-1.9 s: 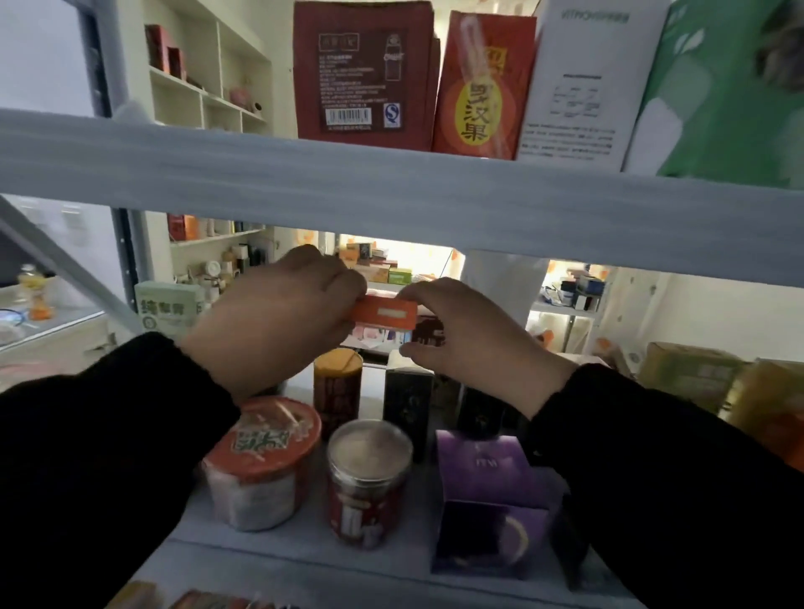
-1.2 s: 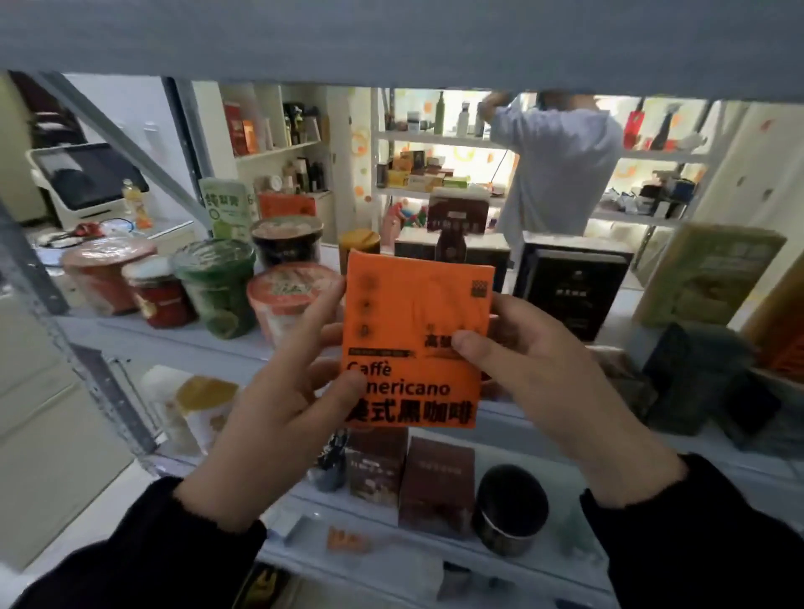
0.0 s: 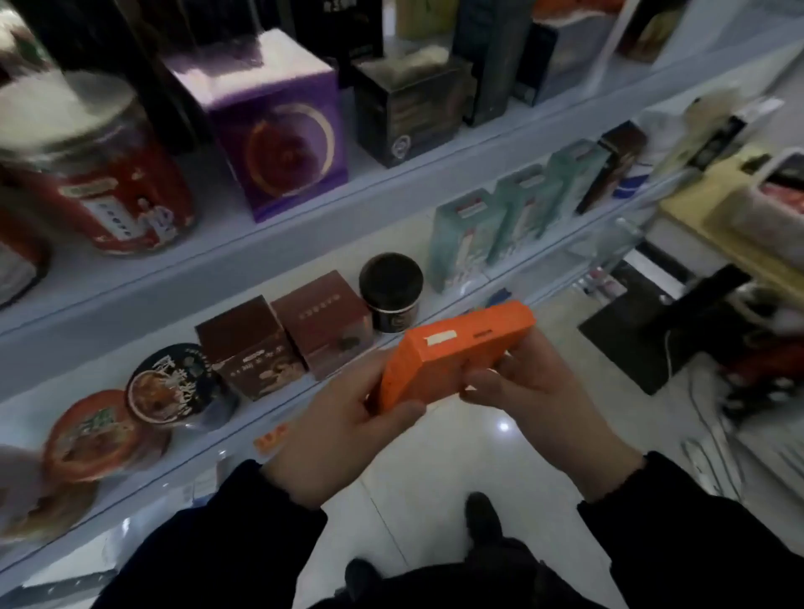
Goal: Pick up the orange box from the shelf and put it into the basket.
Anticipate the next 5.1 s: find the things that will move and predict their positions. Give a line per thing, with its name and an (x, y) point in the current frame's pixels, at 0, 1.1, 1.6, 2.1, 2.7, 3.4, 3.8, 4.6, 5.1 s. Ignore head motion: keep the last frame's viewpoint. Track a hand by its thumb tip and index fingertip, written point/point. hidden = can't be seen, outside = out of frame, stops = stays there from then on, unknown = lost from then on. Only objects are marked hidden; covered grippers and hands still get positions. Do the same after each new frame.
orange Caffè Americano box: (455, 358) outside outside outside outside outside outside outside outside
left hand: (426, 399)/(430, 348) outside/(790, 280) (789, 196)/(793, 200) outside outside outside outside outside outside
right hand: (468, 375)/(472, 327) outside/(800, 286) outside outside outside outside outside outside outside

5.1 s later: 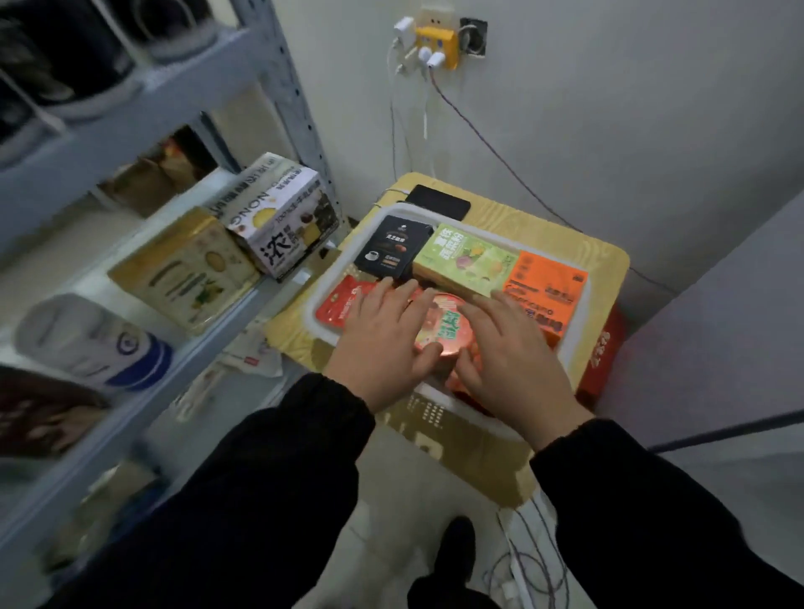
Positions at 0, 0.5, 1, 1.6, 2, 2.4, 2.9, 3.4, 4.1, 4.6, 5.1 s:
left hand: (438, 343)/(426, 292) outside unknown
right hand: (467, 349)/(467, 311) outside unknown

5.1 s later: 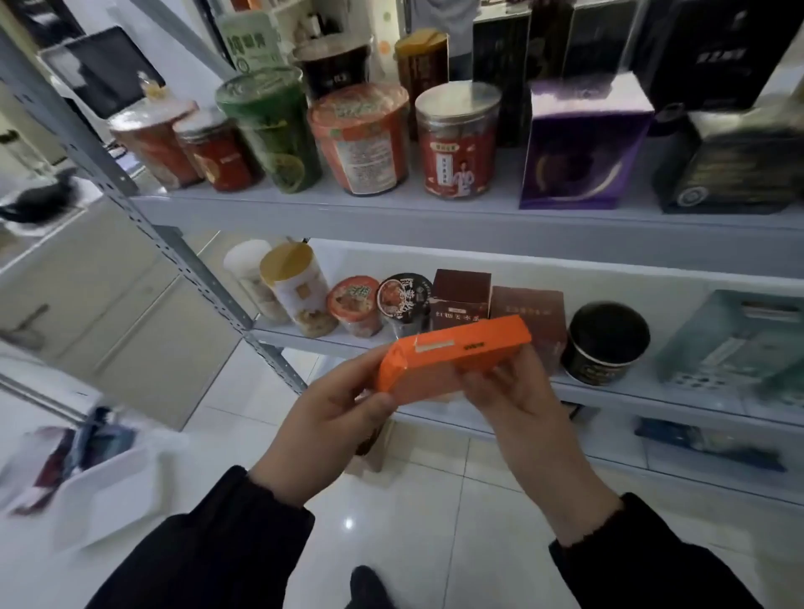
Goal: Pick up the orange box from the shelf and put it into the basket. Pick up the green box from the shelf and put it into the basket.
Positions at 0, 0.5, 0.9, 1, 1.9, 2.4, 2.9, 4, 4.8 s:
orange Caffè Americano box: (452, 360) (346, 374) (278, 372) (280, 374) outside outside hidden outside hidden
left hand: (392, 392)/(406, 341) (334, 361)/(325, 307) (296, 354)/(287, 308) (303, 356)/(287, 307) outside outside outside outside outside
right hand: (460, 372)/(470, 333) (393, 374)/(417, 336) (345, 380)/(371, 337) (350, 382)/(371, 342) outside outside unknown

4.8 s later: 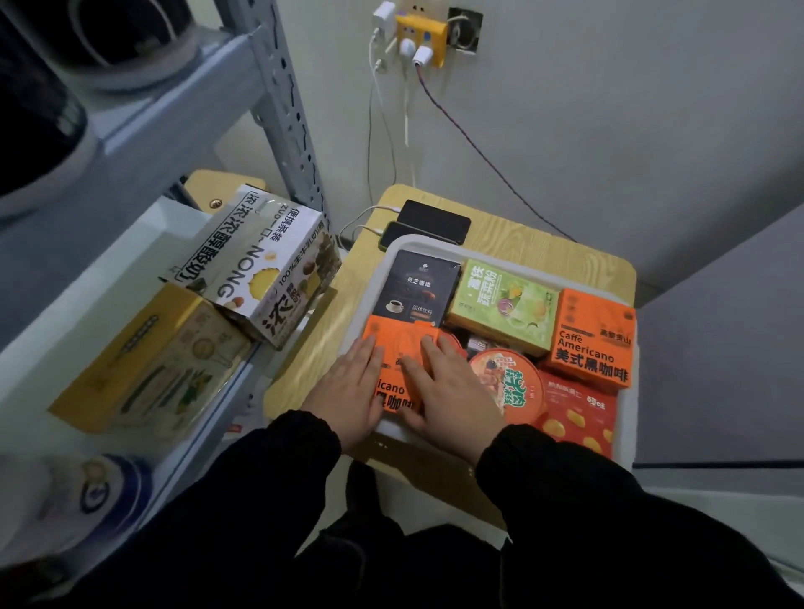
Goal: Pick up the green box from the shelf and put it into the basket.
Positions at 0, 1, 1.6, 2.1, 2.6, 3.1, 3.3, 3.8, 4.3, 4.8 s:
orange Caffè Americano box: (400, 364) outside hidden hidden hidden hidden hidden hidden hidden hidden

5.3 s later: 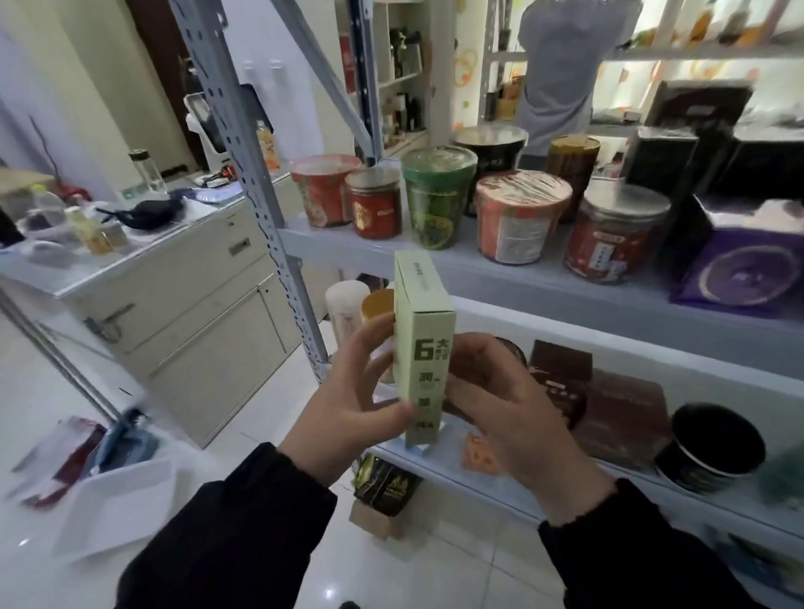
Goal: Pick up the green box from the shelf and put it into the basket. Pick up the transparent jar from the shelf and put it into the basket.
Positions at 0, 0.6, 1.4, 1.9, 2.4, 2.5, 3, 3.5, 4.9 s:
green pear paste box: (423, 348) (453, 359) (340, 82) (392, 122) (413, 140) (414, 141) (413, 139) (410, 136) (406, 141)
left hand: (421, 402)/(408, 317) (402, 382)/(430, 349) (298, 82)/(298, 42) (376, 92)/(379, 91) (395, 118)/(413, 92) (393, 123)/(415, 90) (391, 126)/(399, 108) (404, 141)/(408, 97) (379, 353)/(373, 316)
right hand: (438, 377)/(436, 354) (472, 387)/(501, 327) (344, 108)/(347, 68) (421, 119)/(427, 90) (429, 117)/(431, 82) (426, 114)/(430, 69) (439, 123)/(442, 69) (442, 117)/(443, 67) (405, 354)/(402, 320)

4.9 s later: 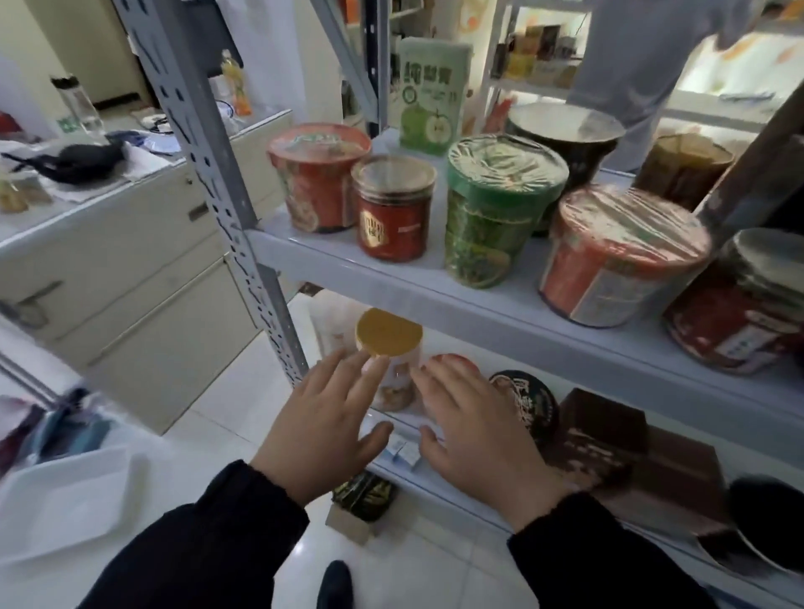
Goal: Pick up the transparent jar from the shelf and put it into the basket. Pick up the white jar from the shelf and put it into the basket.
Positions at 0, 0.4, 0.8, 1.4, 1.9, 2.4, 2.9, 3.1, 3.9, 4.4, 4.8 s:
transparent jar of yam slices: (333, 323) (333, 331) (333, 339) (308, 387) (340, 488) (300, 448) (242, 442) (211, 417) (177, 402) (200, 397) (293, 360)
left hand: (390, 423)/(380, 361) (348, 348)/(342, 300) (357, 337)/(356, 310) (328, 380)/(315, 333) (298, 415)/(351, 433) (284, 433)/(306, 407) (252, 410)/(285, 428) (229, 414)/(236, 375) (219, 456)/(184, 378) (245, 453)/(261, 353) (313, 402)/(317, 328)
right hand: (424, 424)/(420, 370) (407, 406)/(409, 359) (383, 373)/(394, 355) (329, 423)/(355, 352) (344, 498)/(338, 430) (327, 431)/(332, 407) (295, 402)/(262, 417) (269, 401)/(256, 408) (244, 423)/(232, 364) (220, 446)/(261, 365) (351, 374)/(361, 329)

